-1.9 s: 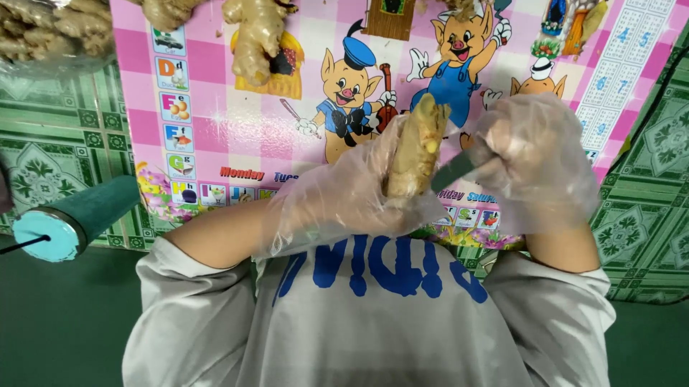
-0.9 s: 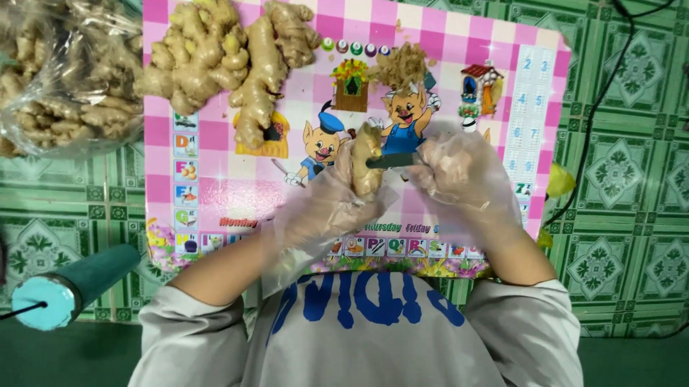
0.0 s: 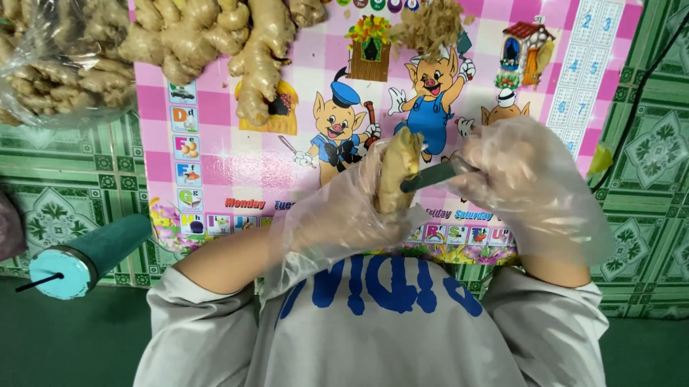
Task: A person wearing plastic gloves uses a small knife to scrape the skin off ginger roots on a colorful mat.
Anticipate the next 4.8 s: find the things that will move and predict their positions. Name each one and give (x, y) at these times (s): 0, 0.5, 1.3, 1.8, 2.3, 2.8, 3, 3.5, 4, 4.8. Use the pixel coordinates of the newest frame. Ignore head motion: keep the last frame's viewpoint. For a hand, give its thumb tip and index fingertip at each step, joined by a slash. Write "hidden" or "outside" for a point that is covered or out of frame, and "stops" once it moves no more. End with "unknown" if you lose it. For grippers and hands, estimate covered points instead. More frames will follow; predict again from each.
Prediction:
partly peeled ginger piece: (398, 172) (394, 157) (397, 159) (404, 171) (395, 165) (395, 157) (389, 152) (403, 172) (396, 163) (402, 157)
small knife: (441, 172) (431, 156) (440, 156) (436, 140) (436, 161) (430, 137) (454, 148) (444, 174) (432, 163) (449, 161)
left hand: (401, 223)/(418, 151) (396, 198)/(411, 148) (405, 210)/(418, 143) (406, 195)/(418, 164) (409, 205)/(405, 144) (422, 199)/(406, 135) (416, 202)/(404, 156) (388, 229)/(423, 169) (388, 222)/(423, 154) (387, 211)/(431, 138)
right hand: (467, 182)/(482, 159) (425, 155)/(457, 155) (449, 159)/(472, 150) (438, 150)/(482, 138) (437, 157)/(468, 146) (437, 135)/(475, 146) (457, 138)/(484, 155) (438, 176)/(472, 160) (474, 172)/(478, 152) (440, 159)/(473, 154)

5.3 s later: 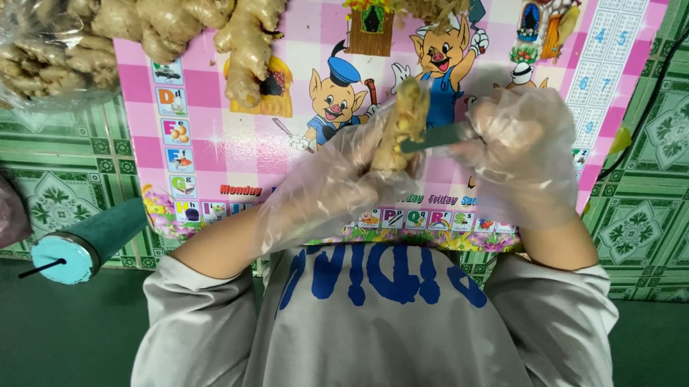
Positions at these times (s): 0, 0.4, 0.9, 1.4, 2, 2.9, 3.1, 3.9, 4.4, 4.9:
partly peeled ginger piece: (401, 127) (383, 101) (385, 109) (385, 124) (383, 135) (402, 145) (398, 140) (399, 152) (403, 144) (411, 143)
small knife: (444, 135) (425, 110) (429, 123) (433, 135) (428, 145) (436, 147) (435, 144) (439, 151) (442, 135) (451, 134)
left hand: (397, 190)/(431, 105) (381, 162)/(393, 100) (390, 165)/(397, 74) (394, 159)/(380, 79) (401, 164)/(389, 95) (390, 209)/(411, 115) (390, 207)/(405, 113) (400, 198)/(410, 111) (397, 208)/(424, 120) (386, 206)/(422, 138)
right hand: (441, 141)/(485, 111) (433, 117)/(437, 130) (464, 80)/(467, 80) (441, 122)/(471, 131) (426, 139)/(462, 152) (429, 165)/(468, 135) (433, 131)/(455, 137) (462, 168)/(486, 126) (443, 136)/(479, 127) (472, 130)/(517, 132)

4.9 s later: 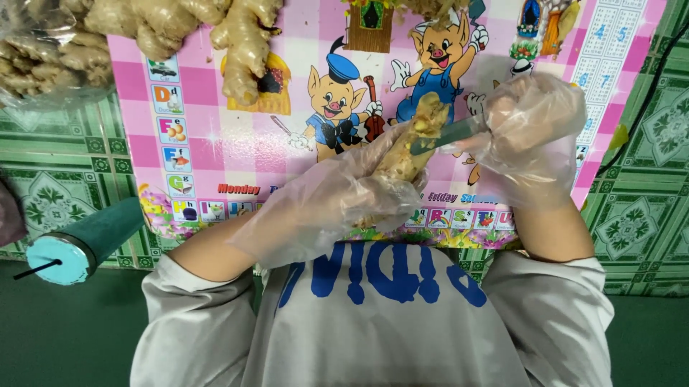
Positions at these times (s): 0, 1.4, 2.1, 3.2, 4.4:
partly peeled ginger piece: (412, 141) (396, 118) (407, 124) (415, 140) (395, 110)
small knife: (453, 132) (439, 104) (494, 124) (545, 66) (537, 39)
left hand: (386, 205)/(423, 136) (389, 181)/(417, 97) (402, 182)/(424, 98) (391, 198)/(438, 121) (397, 167)/(411, 110)
right hand: (475, 128)/(521, 130) (434, 97)/(466, 124) (435, 139)/(468, 95) (497, 103)/(499, 74) (506, 73)/(516, 45)

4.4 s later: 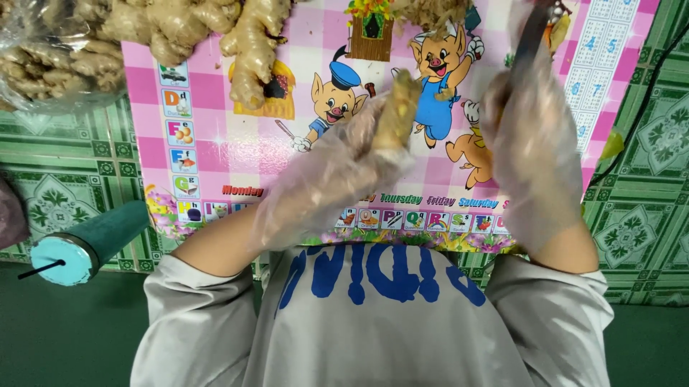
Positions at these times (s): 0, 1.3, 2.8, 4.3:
partly peeled ginger piece: (396, 115) (402, 148) (387, 123) (398, 126)
small knife: (527, 52) (450, 145) (412, 115) (434, 137)
left hand: (398, 169)/(411, 116) (407, 199)/(418, 117) (399, 155)/(394, 81) (412, 154)/(397, 72)
right hand: (500, 82)/(508, 57) (458, 169)/(444, 138) (431, 151)/(413, 118) (434, 149)/(443, 94)

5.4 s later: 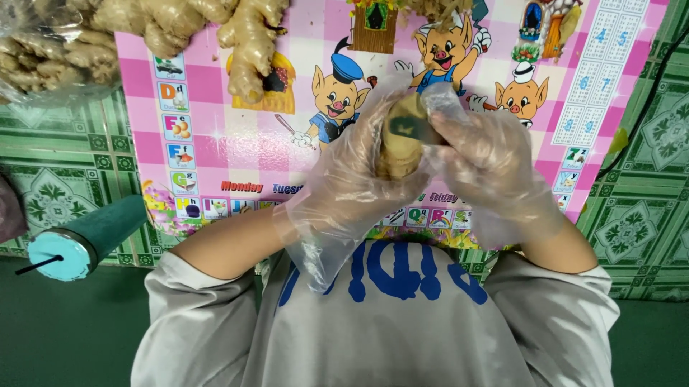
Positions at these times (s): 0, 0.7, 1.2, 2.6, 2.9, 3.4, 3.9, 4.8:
partly peeled ginger piece: (402, 137) (395, 140) (401, 135) (413, 143) (415, 149) (417, 173) (414, 172) (409, 146)
small knife: (427, 132) (407, 143) (442, 125) (497, 106) (434, 163) (441, 194) (435, 191) (474, 115)
left hand: (421, 175)/(410, 91) (423, 175)/(399, 87) (423, 175)/(401, 92) (431, 180)/(423, 96) (434, 186)/(438, 99) (409, 207)/(434, 133) (407, 201)/(445, 121) (406, 178)/(425, 98)
right hand: (435, 138)/(429, 119) (418, 153)/(418, 126) (449, 150)/(442, 121) (494, 136)/(480, 122) (441, 174)/(452, 93) (439, 190)/(439, 133) (441, 180)/(437, 141) (492, 135)/(473, 107)

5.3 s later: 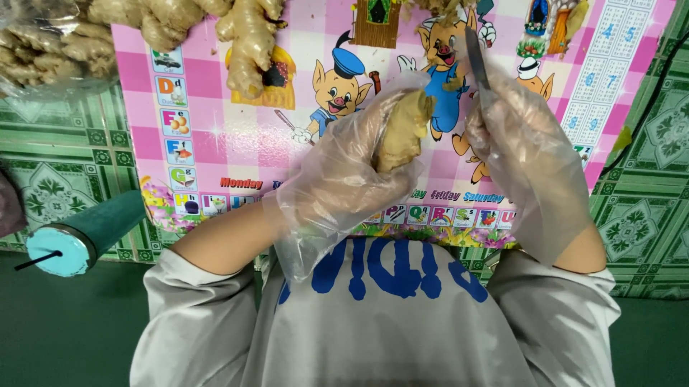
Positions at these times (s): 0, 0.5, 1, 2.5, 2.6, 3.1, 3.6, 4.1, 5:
partly peeled ginger piece: (404, 131) (410, 145) (407, 147) (403, 153) (402, 159) (405, 164) (408, 162) (408, 158) (408, 147)
small knife: (479, 70) (426, 163) (418, 151) (499, 26) (498, 37) (417, 187) (430, 157) (419, 176) (473, 107)
left hand: (407, 165)/(422, 90) (408, 177)/(424, 101) (407, 163)/(416, 91) (401, 192)/(443, 123) (394, 190)/(438, 133) (420, 198)/(434, 134) (407, 199)/(436, 163) (402, 193)/(441, 140) (406, 190)/(429, 173)
right hand: (490, 108)/(472, 69) (445, 154)/(437, 115) (442, 142)/(429, 121) (502, 67)/(499, 20) (492, 77)/(498, 15) (433, 182)/(423, 132) (434, 152)/(435, 130) (436, 171)/(429, 140) (484, 126)/(465, 102)

